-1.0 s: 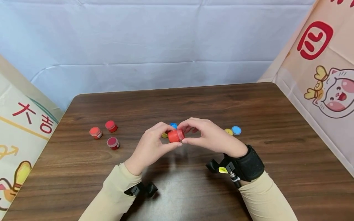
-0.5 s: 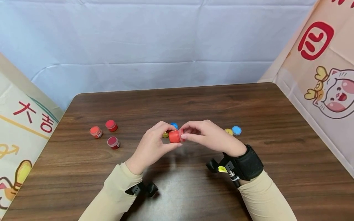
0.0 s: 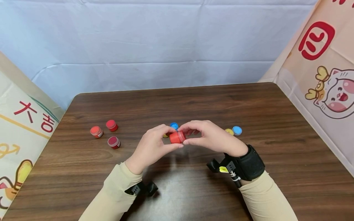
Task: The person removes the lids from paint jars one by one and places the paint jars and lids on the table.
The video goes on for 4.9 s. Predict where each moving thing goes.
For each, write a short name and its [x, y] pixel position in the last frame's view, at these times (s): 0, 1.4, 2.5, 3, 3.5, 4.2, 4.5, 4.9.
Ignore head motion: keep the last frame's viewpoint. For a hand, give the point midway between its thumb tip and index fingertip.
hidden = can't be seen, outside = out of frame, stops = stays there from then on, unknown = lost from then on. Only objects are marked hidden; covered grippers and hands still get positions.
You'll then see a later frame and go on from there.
red jar lid: [182, 137] [181, 132] [182, 134] [185, 133] [191, 128] [195, 127] [200, 125] [211, 122]
right hand: [185, 138] [184, 133] [186, 137] [188, 137] [194, 131] [198, 130] [204, 128] [213, 125]

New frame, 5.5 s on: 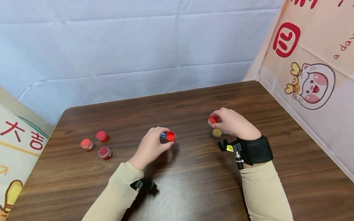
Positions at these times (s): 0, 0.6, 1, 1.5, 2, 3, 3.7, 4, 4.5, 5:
red paint jar: [170, 137] [172, 131] [173, 130] [173, 130] [174, 129] [171, 131] stops
red jar lid: [213, 122] [220, 122] [223, 123] [227, 122] [231, 123] [230, 125] [228, 128] stops
left hand: [176, 138] [177, 131] [179, 130] [179, 127] [179, 127] [172, 127] [123, 131] [100, 136] [86, 146] [91, 146]
right hand: [216, 123] [224, 124] [227, 125] [230, 124] [233, 124] [233, 126] [232, 127] [232, 126] [232, 119] [210, 117]

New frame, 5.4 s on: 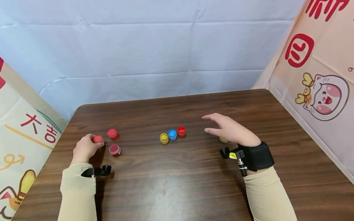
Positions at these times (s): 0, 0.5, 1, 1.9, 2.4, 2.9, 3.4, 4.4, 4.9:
orange paint jar: [98, 141] [96, 130] [116, 122] [171, 142] [175, 143] [175, 141] [175, 142] [171, 144] [171, 144]
left hand: [104, 141] [103, 130] [125, 123] [176, 144] [181, 144] [182, 143] [182, 146] [179, 149] [178, 146]
right hand: [209, 124] [205, 126] [199, 125] [180, 142] [180, 144] [181, 142] [182, 145] [180, 147] [179, 145]

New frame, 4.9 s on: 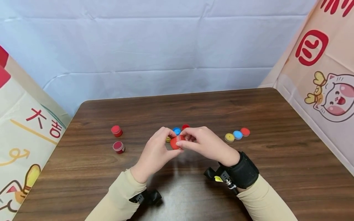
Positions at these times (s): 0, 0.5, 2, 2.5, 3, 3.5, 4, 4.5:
right hand: [184, 144] [184, 146] [182, 149] [179, 138] [180, 144] [179, 144] [179, 143] [180, 139]

